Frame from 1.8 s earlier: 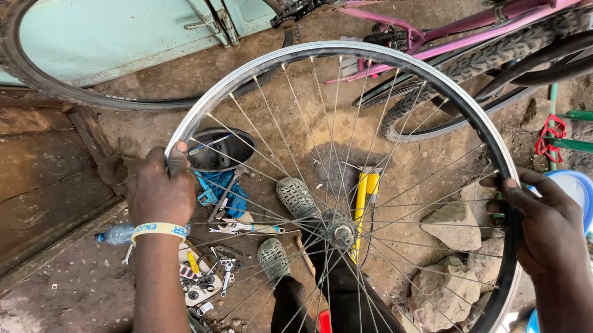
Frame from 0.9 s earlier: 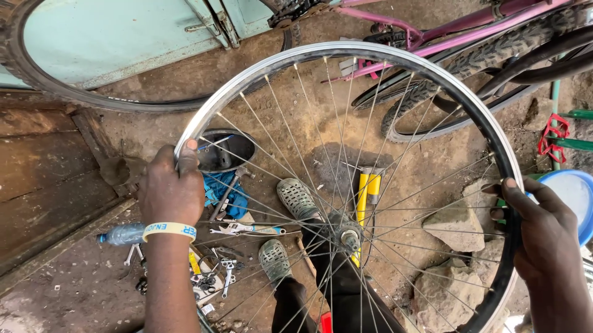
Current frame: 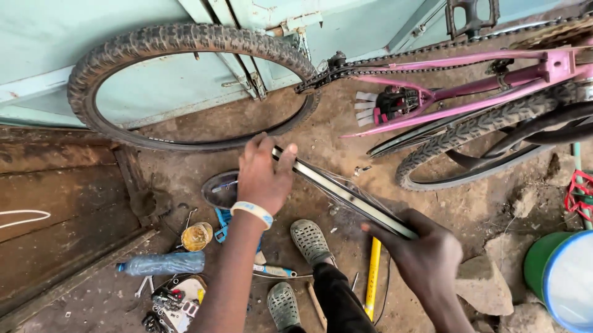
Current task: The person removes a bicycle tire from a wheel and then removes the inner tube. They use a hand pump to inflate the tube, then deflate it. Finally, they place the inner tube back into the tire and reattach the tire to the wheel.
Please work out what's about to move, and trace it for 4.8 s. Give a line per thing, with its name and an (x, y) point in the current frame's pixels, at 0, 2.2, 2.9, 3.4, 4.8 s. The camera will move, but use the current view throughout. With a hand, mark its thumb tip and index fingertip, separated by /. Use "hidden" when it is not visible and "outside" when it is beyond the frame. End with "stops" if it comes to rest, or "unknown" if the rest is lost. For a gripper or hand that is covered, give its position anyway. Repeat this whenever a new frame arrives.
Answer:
bare spoked bicycle wheel: (343, 194) (319, 144) stops
knobby bicycle tire: (193, 88) (132, 243) outside outside (373, 311)
left hand: (292, 146)/(277, 144) outside outside outside outside
right hand: (365, 224)/(386, 235) (321, 140)/(325, 117) unknown

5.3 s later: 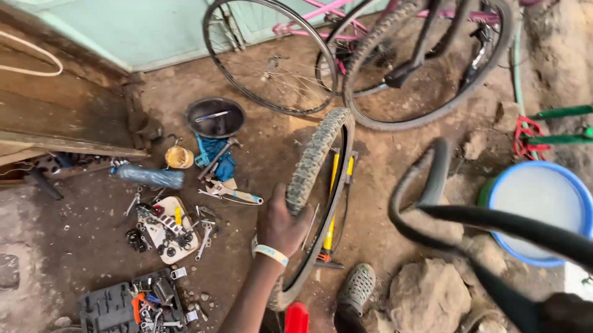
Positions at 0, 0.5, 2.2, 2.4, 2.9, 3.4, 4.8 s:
knobby bicycle tire: (313, 203) (138, 126) (51, 102) (42, 96) (127, 129) stops
black rubber inner tube: hidden hidden (217, 179) (207, 176) (212, 176) (255, 190) (278, 219)
yellow hand pump: (336, 205) (336, 205) (336, 205) (336, 205) (336, 205) (336, 205) (363, 229)
left hand: (307, 210)/(296, 199) (113, 150)/(100, 141) (21, 121)/outside (53, 131)/(21, 110) (195, 185)/(204, 193) (258, 227)/(267, 223) (270, 248)/(271, 257)

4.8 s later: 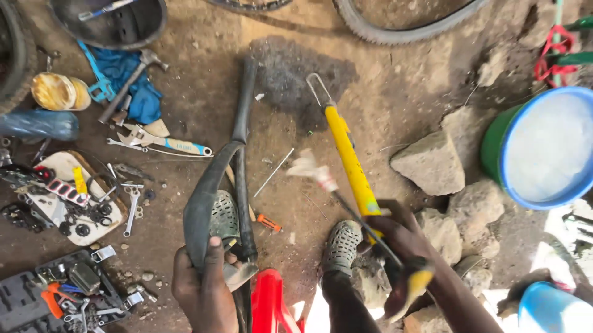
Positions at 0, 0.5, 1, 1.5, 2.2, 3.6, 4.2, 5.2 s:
black rubber inner tube: (225, 185) (216, 170) (197, 153) (217, 127) (191, 126) (183, 113) (204, 117) (226, 117)
yellow hand pump: (363, 190) (354, 218) (341, 251) (351, 232) (338, 230) (358, 263) (367, 269) (353, 249)
left hand: (214, 239)/(217, 252) (229, 250)/(225, 260) (217, 238)/(211, 242) (229, 218)/(224, 226) (205, 221)/(208, 208) (198, 185)/(199, 181) (221, 187)/(221, 186) (259, 192)/(252, 187)
right hand: (363, 244)/(359, 224) (367, 225)/(338, 224) (370, 228)/(330, 213) (321, 293)/(285, 287) (380, 177)/(321, 136) (273, 192)/(265, 191) (289, 194)/(283, 188) (306, 203)/(293, 208)

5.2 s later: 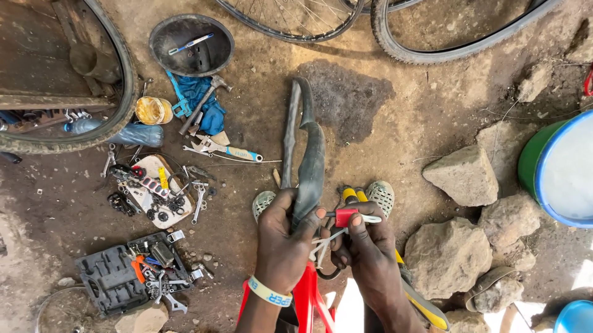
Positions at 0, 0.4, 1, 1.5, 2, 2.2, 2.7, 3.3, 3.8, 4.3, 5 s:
black rubber inner tube: (302, 157) (303, 150) (304, 150) (284, 147) (346, 151) (360, 152) (380, 149) (365, 132) (371, 134) (391, 128) (406, 141)
yellow hand pump: (385, 250) (382, 240) (397, 241) (391, 237) (427, 260) (408, 240) outside (425, 235) outside (418, 259) (460, 258)
left hand: (323, 208)/(317, 203) (317, 205)/(318, 193) (308, 206)/(308, 205) (286, 178)/(288, 183) (365, 200)/(349, 216) (393, 196)/(379, 211) (402, 184)/(386, 194) (386, 153)/(360, 157) (388, 161)/(358, 146) (408, 149)/(377, 143) (389, 152)/(368, 147)
right hand: (354, 217)/(344, 219) (375, 220)/(351, 227) (334, 243)/(325, 219) (392, 285)/(411, 264) (413, 320)/(440, 307) (394, 277)/(415, 267) outside (415, 240)/(419, 243) outside (410, 270)/(415, 277) (448, 261)/(456, 283)

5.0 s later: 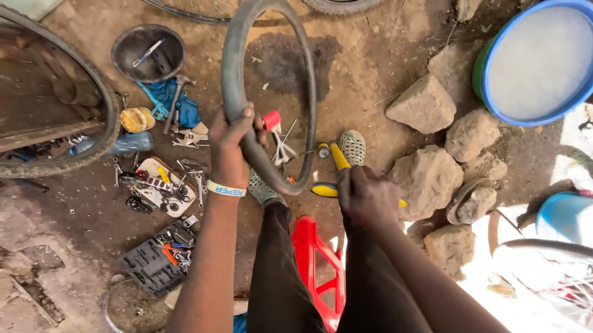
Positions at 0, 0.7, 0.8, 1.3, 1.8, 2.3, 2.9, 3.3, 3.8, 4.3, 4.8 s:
black rubber inner tube: (269, 97) (249, 145) (237, 128) (239, 105) (256, 109) (245, 113) (248, 107) (243, 136) (240, 141) (238, 143) (243, 136)
yellow hand pump: (343, 168) (353, 162) (381, 156) (340, 154) (341, 150) (351, 169) (337, 161) (328, 162) stops
left hand: (253, 108)/(251, 108) (231, 174)/(237, 175) (223, 177)/(230, 173) (214, 133)/(221, 122) (274, 153)/(260, 144) (216, 165)/(238, 168) (201, 157)/(217, 171) (207, 163)/(221, 174) (217, 159)/(228, 173) (214, 160)/(229, 182) (225, 161)/(232, 181)
right hand: (344, 173)/(353, 187) (387, 141)/(398, 154) (469, 133)/(469, 139) (353, 156)/(361, 165) (353, 145)/(361, 152) (376, 198)/(374, 195) (344, 170)/(348, 183) (304, 173)/(304, 165) (278, 187)/(277, 187) (282, 190)/(278, 189) (285, 193)/(280, 195)

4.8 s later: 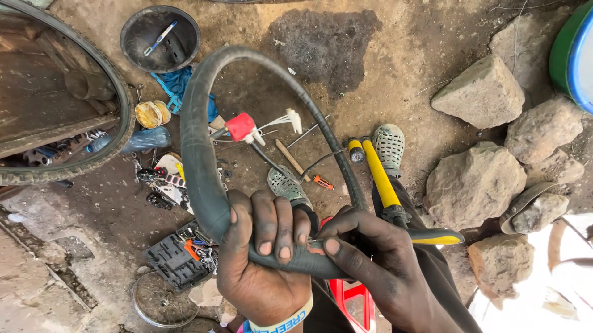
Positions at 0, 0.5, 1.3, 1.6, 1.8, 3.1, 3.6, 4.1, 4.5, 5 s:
black rubber inner tube: (269, 162) (280, 149) (275, 179) (263, 180) (264, 177) (282, 178) (287, 178) (293, 174) (294, 156) (284, 155)
left hand: (242, 210)/(252, 238) (286, 231)/(280, 253) (245, 257)/(249, 268) (208, 241)/(217, 247) (206, 232)/(216, 240) (280, 233)/(284, 233) (286, 235)/(289, 233) (293, 235)/(292, 232) (279, 230)/(284, 220) (278, 227)/(258, 203)
right hand: (329, 244)/(320, 243) (323, 245)/(330, 259) (343, 207)/(341, 214) (356, 189)/(371, 142) (320, 242)/(304, 215) (319, 254)/(314, 258) (326, 255)/(319, 262) (340, 242)/(331, 237) (355, 215)/(355, 174) (408, 179)/(409, 160)

